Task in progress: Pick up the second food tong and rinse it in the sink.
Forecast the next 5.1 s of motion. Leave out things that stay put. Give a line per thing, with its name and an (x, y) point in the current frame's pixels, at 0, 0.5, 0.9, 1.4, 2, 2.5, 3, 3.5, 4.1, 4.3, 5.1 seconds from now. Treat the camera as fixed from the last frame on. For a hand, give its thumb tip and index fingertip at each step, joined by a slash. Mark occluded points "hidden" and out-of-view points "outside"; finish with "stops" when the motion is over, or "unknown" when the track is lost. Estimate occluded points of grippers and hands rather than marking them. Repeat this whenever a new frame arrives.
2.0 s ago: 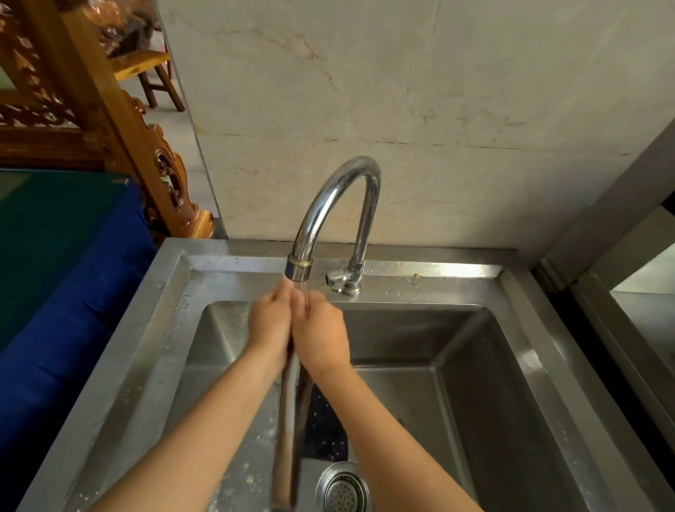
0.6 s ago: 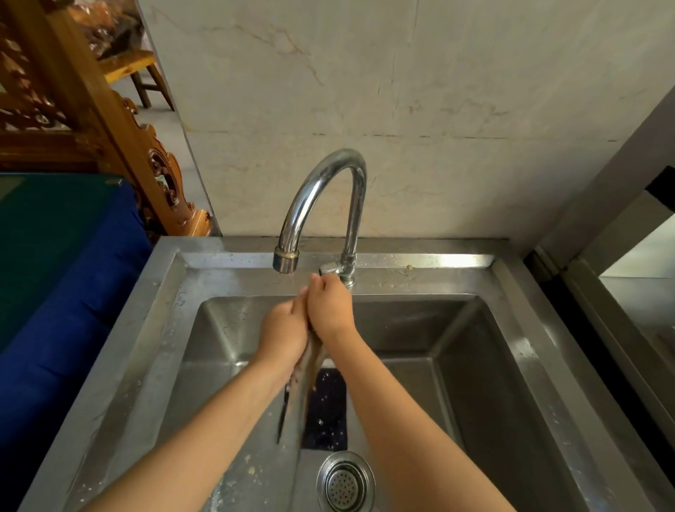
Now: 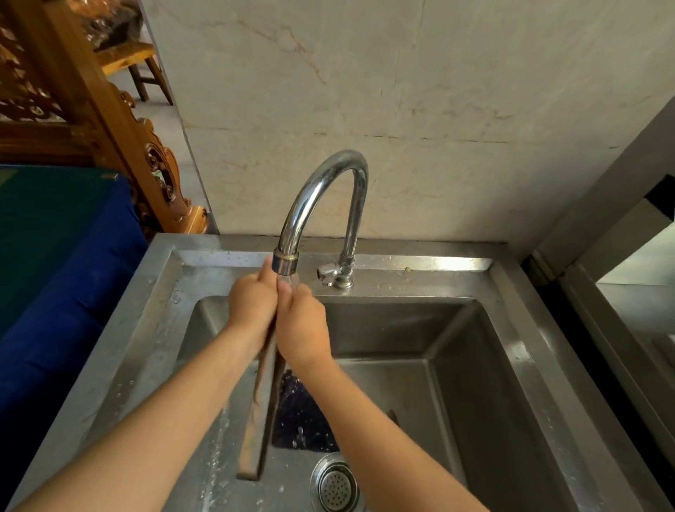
steel food tongs with perforated tips: (267, 375) (280, 377) (280, 379) (292, 383) (301, 392) (296, 389) (300, 398) (298, 383) (316, 370) (295, 335) (285, 315)
left hand: (274, 266)/(290, 283) (265, 267)/(283, 290) (269, 282)/(269, 304) (268, 285)/(283, 292) (286, 279)/(302, 306) (271, 268)/(293, 294) (287, 276)/(305, 304) (282, 265)/(295, 296) (305, 280)/(317, 300) (282, 260)/(290, 283) (266, 271)/(280, 299)
right hand: (280, 279)/(279, 305) (294, 287)/(296, 304) (319, 294)/(324, 277) (308, 268)/(301, 298) (301, 274)/(292, 301) (287, 288)/(288, 325) (300, 269)/(293, 300) (302, 290)/(289, 327) (317, 281)/(302, 313) (297, 301)/(289, 336) (285, 325)/(299, 363)

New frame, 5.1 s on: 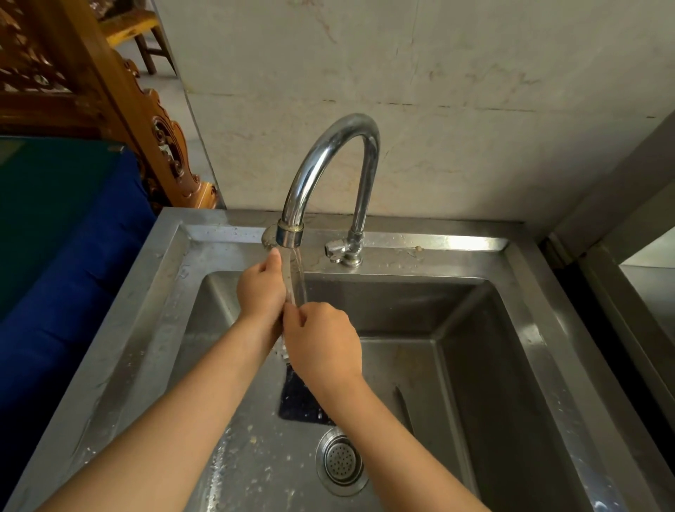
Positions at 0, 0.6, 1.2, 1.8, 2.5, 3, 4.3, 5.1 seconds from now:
steel food tongs with perforated tips: (291, 290) (288, 276) (297, 320) (288, 342) (286, 324) (301, 282) (314, 250) (312, 245)
left hand: (273, 246)/(287, 275) (287, 255)/(295, 274) (286, 275)/(313, 273) (302, 298)/(296, 287) (282, 308)/(295, 337) (257, 307)/(264, 338) (271, 276)/(289, 281) (307, 252)/(308, 266)
right hand: (291, 300)/(305, 338) (273, 300)/(284, 315) (297, 240)/(286, 264) (298, 243)/(290, 266) (285, 279)/(296, 303) (311, 248)/(306, 272) (295, 254)/(302, 282) (309, 229)/(309, 249)

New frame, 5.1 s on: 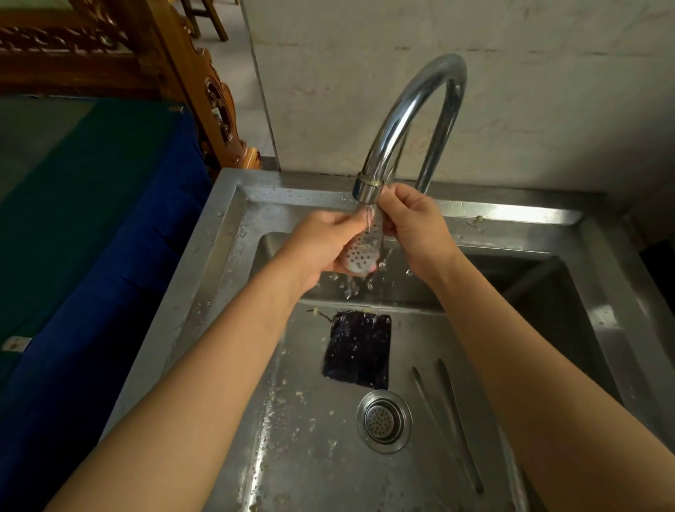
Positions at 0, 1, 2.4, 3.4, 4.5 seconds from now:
steel food tongs with perforated tips: (377, 206) (353, 185) (331, 196) (354, 208) (357, 233)
steel food tongs with perforated tips: (448, 425) (448, 425) hidden hidden (446, 406)
left hand: (372, 213)/(370, 229) (359, 200)/(378, 202) (312, 209)/(321, 211) (380, 211)/(377, 223) (360, 221)/(379, 249)
right hand: (374, 189)/(375, 209) (364, 191)/(354, 211) (351, 201)/(349, 221) (420, 328)/(413, 304) (439, 394)/(449, 388)

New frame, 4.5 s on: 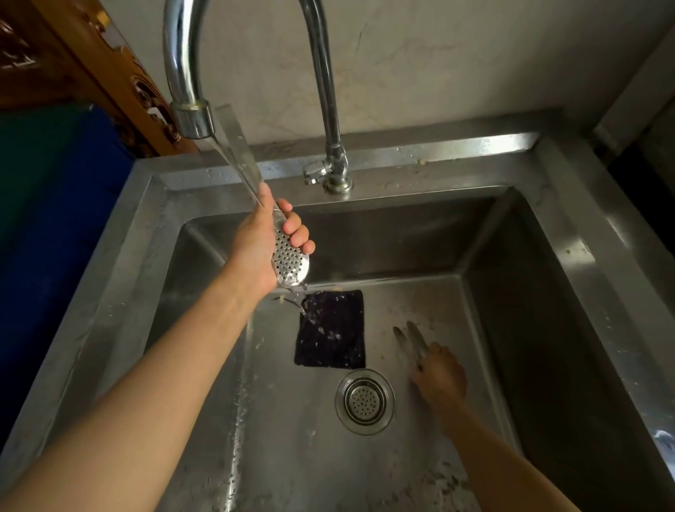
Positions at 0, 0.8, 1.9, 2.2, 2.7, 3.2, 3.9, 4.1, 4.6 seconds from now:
steel food tongs with perforated tips: (260, 195) (217, 214) (218, 203) (210, 171) (180, 168) (181, 200) (187, 163) (190, 157) (218, 187)
steel food tongs with perforated tips: (432, 375) (300, 238) (220, 196) (212, 148) (191, 146) (157, 181) (177, 138) (174, 131) (211, 162)
left hand: (264, 181)/(290, 209) (245, 198)/(253, 212) (259, 205)/(262, 195) (242, 164)/(266, 184) (209, 169)/(228, 175) (215, 170)/(234, 170) (249, 155)/(276, 137) (258, 154)/(261, 129) (281, 184)/(281, 176)
right hand: (418, 363)/(430, 355) (304, 274)/(302, 228) (278, 247)/(280, 261) (267, 184)/(257, 199) (212, 223)/(215, 198) (235, 241)/(229, 236) (288, 175)/(271, 221) (243, 213)/(252, 219) (296, 197)/(290, 224)

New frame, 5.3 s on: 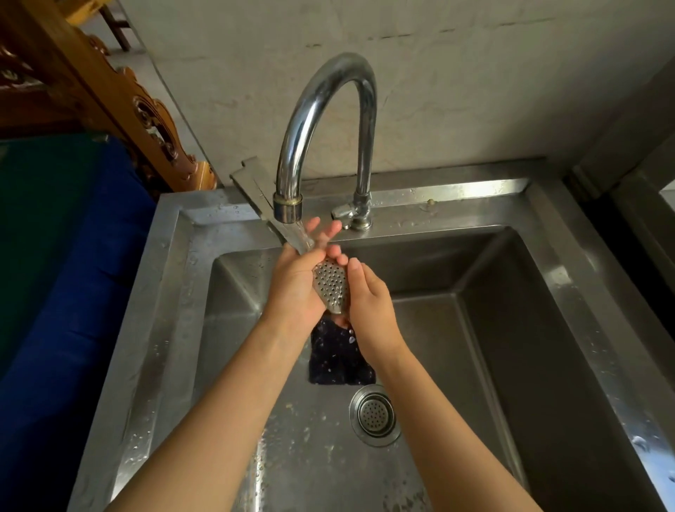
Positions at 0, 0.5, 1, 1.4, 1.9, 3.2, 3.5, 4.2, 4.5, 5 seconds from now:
steel food tongs with perforated tips: (289, 241) (263, 266) (284, 258) (280, 227) (301, 240) (306, 276) (317, 294) (320, 307) (312, 296) (307, 285)
steel food tongs with perforated tips: (298, 238) (285, 247) (308, 244) (299, 232) (310, 238) (296, 268) (307, 288) (312, 305) (304, 293) (301, 283)
left hand: (330, 239)/(326, 220) (262, 229)/(276, 261) (288, 226)/(300, 235) (286, 238)/(266, 218) (308, 241)/(330, 234) (291, 280)/(301, 306) (267, 287)/(270, 293) (353, 244)/(335, 277) (339, 235)/(324, 259) (343, 216)/(333, 236)
right hand: (349, 260)/(329, 279) (310, 256)/(287, 284) (305, 251)/(289, 245) (302, 226)/(313, 257) (308, 241)/(312, 247) (278, 226)/(280, 232) (288, 257)/(294, 265) (297, 296)/(293, 298) (287, 290)/(285, 269) (284, 289)/(286, 280)

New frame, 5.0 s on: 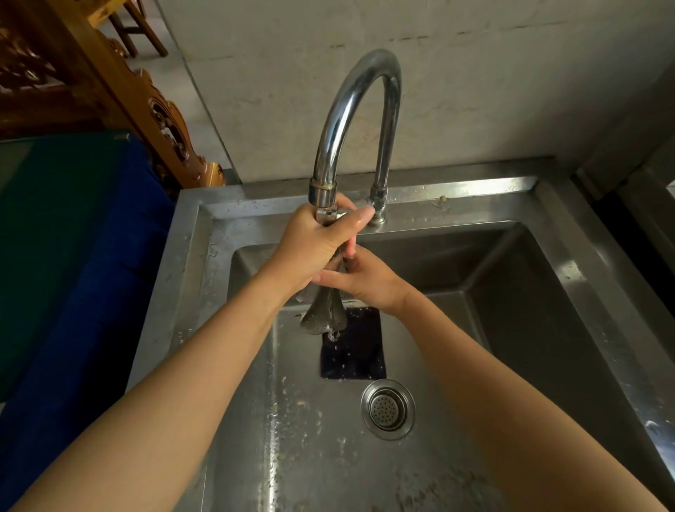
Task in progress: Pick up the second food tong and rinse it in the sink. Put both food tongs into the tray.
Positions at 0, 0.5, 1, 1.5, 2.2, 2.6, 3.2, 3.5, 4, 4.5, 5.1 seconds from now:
steel food tongs with perforated tips: (332, 272) (310, 260) (281, 234) (298, 241) (303, 262) (345, 343) (363, 396) (356, 411) (247, 344) hidden hidden
steel food tongs with perforated tips: (326, 270) (302, 255) (285, 224) (300, 235) (309, 252) (354, 333) (367, 389) (365, 403) (276, 330) hidden hidden
left hand: (369, 205)/(359, 224) (274, 168)/(278, 190) (309, 210)/(307, 213) (345, 231)/(357, 234) (345, 257)/(353, 261) (350, 346)/(351, 338) (324, 398)/(297, 367) (348, 382)/(364, 392) (268, 320)/(273, 306) unknown
right hand: (308, 277)/(310, 269) (330, 294)/(333, 270) (347, 247)/(337, 264) (379, 232)/(359, 247) (358, 222)/(356, 244) (361, 333)/(357, 356) (355, 406)/(359, 411) (355, 426)/(345, 419) (256, 389)/(253, 357) unknown

